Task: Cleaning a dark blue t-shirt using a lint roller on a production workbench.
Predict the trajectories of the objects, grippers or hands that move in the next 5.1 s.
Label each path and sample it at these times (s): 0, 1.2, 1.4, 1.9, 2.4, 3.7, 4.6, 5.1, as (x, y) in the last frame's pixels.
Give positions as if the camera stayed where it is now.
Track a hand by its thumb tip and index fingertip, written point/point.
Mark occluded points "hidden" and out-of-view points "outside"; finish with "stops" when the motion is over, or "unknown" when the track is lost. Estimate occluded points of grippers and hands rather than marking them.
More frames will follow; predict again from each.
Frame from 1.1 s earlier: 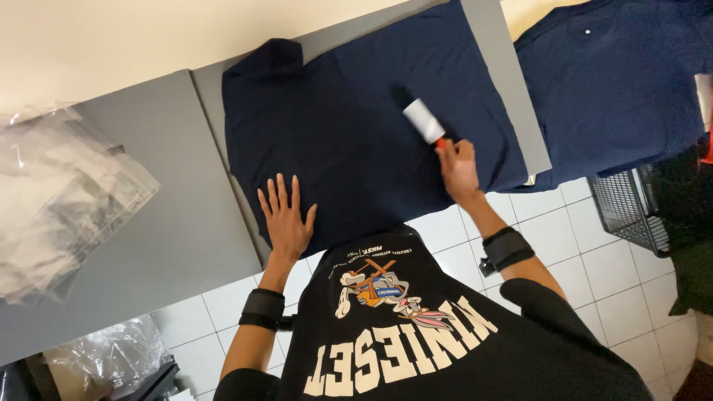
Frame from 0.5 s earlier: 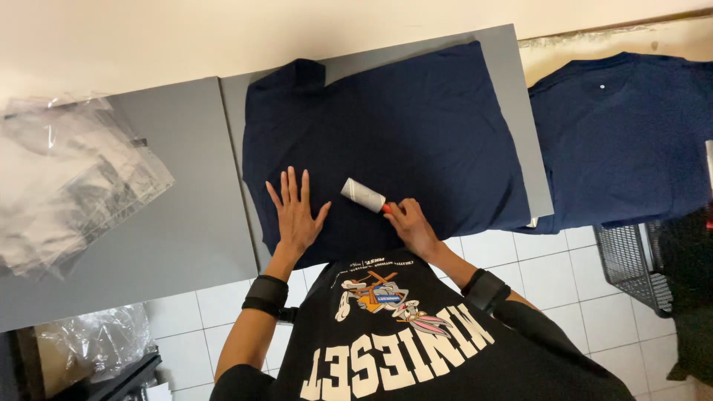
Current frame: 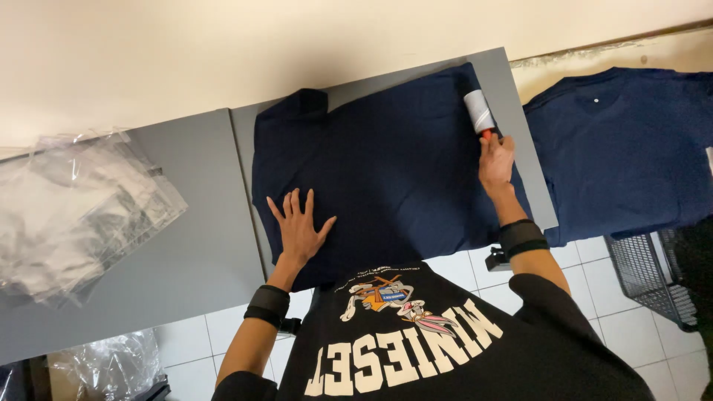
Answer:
lint roller with red handle: (482, 120) (374, 209) (437, 132) (375, 187) (500, 104) (527, 133) (518, 83) (418, 91)
left hand: (334, 218)/(310, 190) (334, 207)/(307, 177) (333, 207)/(306, 178) (324, 200)/(299, 176) (320, 204)/(296, 179) (315, 192)/(289, 168) (317, 201)/(286, 172) (323, 256)/(285, 235)
right hand: (481, 141)/(487, 144) (388, 224)/(394, 218) (443, 155)/(449, 156) (393, 198)/(400, 193) (492, 120)/(496, 127) (524, 139)/(533, 142) (529, 66)/(550, 54) (493, 149)/(517, 123)

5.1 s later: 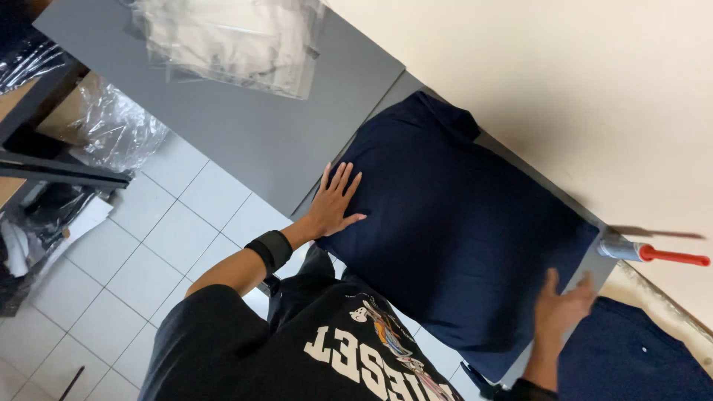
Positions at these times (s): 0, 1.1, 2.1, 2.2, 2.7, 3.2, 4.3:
left hand: (366, 216)/(358, 173) (311, 132)/(310, 92) (319, 154)/(319, 118) (319, 155)/(320, 119) (327, 178)/(324, 145) (360, 231)/(357, 202) (365, 253)/(360, 225)
right hand: (554, 275)/(592, 277) (450, 322)/(477, 335) (474, 326)/(517, 348) (480, 331)/(524, 354) (560, 376)/outside (627, 383)/outside outside

